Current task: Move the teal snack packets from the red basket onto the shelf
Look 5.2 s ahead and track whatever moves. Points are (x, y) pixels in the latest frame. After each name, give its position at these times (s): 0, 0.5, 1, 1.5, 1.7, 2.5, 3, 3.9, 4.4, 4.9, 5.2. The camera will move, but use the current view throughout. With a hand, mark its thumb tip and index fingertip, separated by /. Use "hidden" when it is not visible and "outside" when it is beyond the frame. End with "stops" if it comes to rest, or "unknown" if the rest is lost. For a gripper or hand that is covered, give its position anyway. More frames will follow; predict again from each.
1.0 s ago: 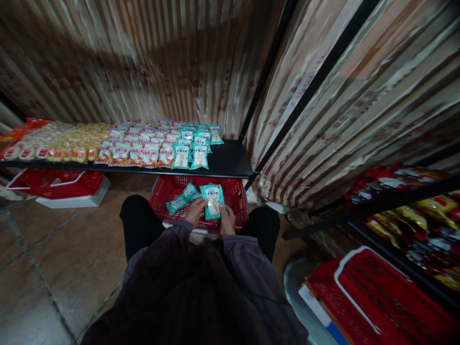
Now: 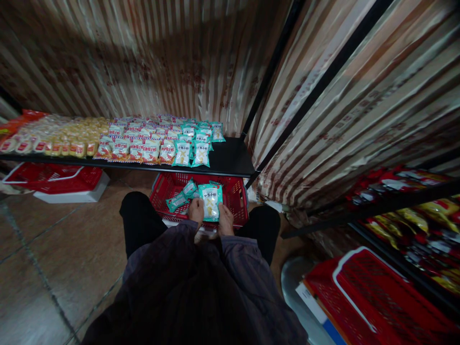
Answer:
teal snack packet: (210, 202) (213, 196) (212, 191) (205, 199) (206, 200) (209, 199) (213, 202) (211, 199) (216, 196) (219, 198) (216, 200)
left hand: (202, 200)/(202, 202) (207, 196)/(208, 195) (215, 197)/(210, 192) (206, 194)/(206, 194) (208, 195)/(207, 194) (210, 197)/(210, 196) (213, 200)/(213, 199) unknown
right hand: (219, 203)/(215, 205) (215, 200)/(213, 198) (209, 203)/(209, 195) (218, 201)/(217, 199) (215, 201)/(212, 204) unknown

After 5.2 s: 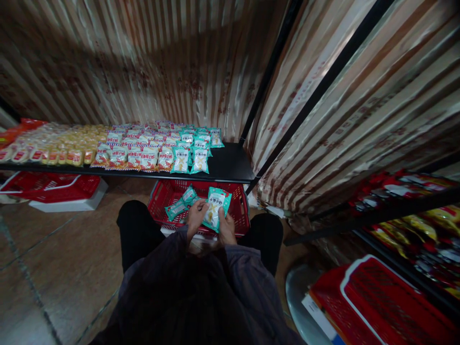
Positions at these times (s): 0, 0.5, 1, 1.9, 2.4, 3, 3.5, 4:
teal snack packet: (216, 208) (212, 211) (213, 209) (221, 193) (225, 179) (228, 164) (229, 159) (230, 157)
left hand: (211, 203)/(207, 202) (209, 199)/(206, 205) (209, 196)/(204, 206) (216, 182)/(212, 192) (222, 179)/(219, 180) (224, 166)/(222, 164) (223, 162)/(220, 160) (223, 161)/(220, 157)
right hand: (220, 207)/(214, 207) (218, 208)/(214, 211) (218, 208)/(215, 211) (229, 192)/(226, 203) (233, 178)/(229, 184) (235, 166)/(233, 166) (234, 163)/(234, 162) (235, 162)/(234, 161)

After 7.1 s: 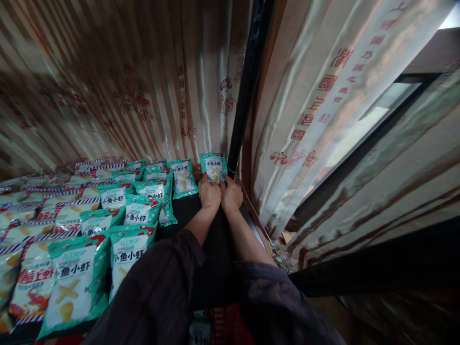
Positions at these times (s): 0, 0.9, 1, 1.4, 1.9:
left hand: (211, 183)/(207, 174) (213, 183)/(210, 174) (213, 183)/(210, 174) (213, 186)/(210, 177) (216, 195)/(216, 188)
right hand: (222, 182)/(223, 175) (220, 184)/(222, 175) (220, 184)/(222, 175) (221, 186)/(225, 173) (222, 194)/(227, 179)

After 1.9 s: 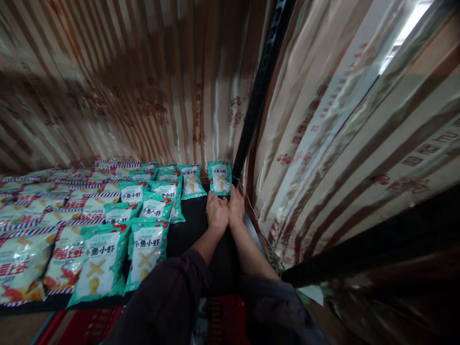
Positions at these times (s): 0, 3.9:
left hand: (221, 198)/(222, 193) outside
right hand: (226, 199)/(231, 185) outside

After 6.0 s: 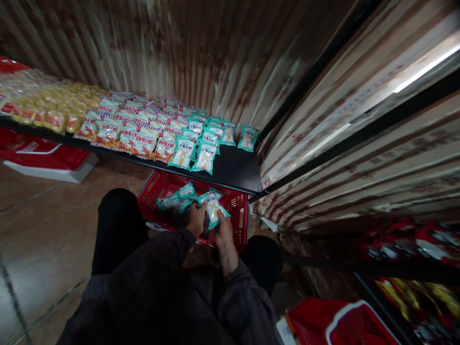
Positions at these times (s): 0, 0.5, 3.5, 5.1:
teal snack packet: (215, 212) (212, 210) (212, 203) (219, 199)
left hand: (206, 200)/(203, 201) (212, 201)/(209, 202) (212, 199)/(214, 198) unknown
right hand: (219, 210)/(218, 210) (225, 211)/(218, 212) (221, 205)/(220, 201) (215, 208)/(217, 199)

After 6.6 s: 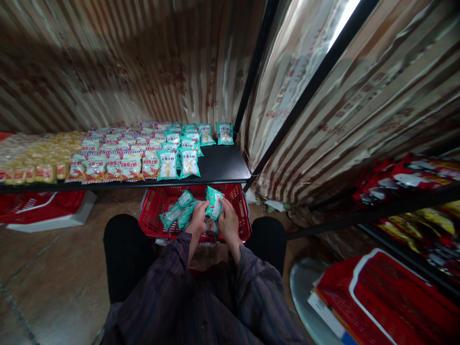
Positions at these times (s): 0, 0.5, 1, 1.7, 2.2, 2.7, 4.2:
teal snack packet: (213, 203) (214, 202) (216, 203) (218, 211) (218, 206) (218, 201) (225, 161)
left hand: (209, 201)/(209, 202) (213, 203)/(211, 204) (211, 205)/(213, 205) (210, 209)/(211, 208) (215, 206)/(215, 210) (216, 201)/(213, 205) (222, 163)/(219, 161)
right hand: (223, 211)/(218, 200) (222, 205)/(220, 201) (216, 205)/(219, 202) (218, 212)/(220, 204) (224, 210)/(223, 202) (221, 203)/(221, 200) (233, 163)/(232, 160)

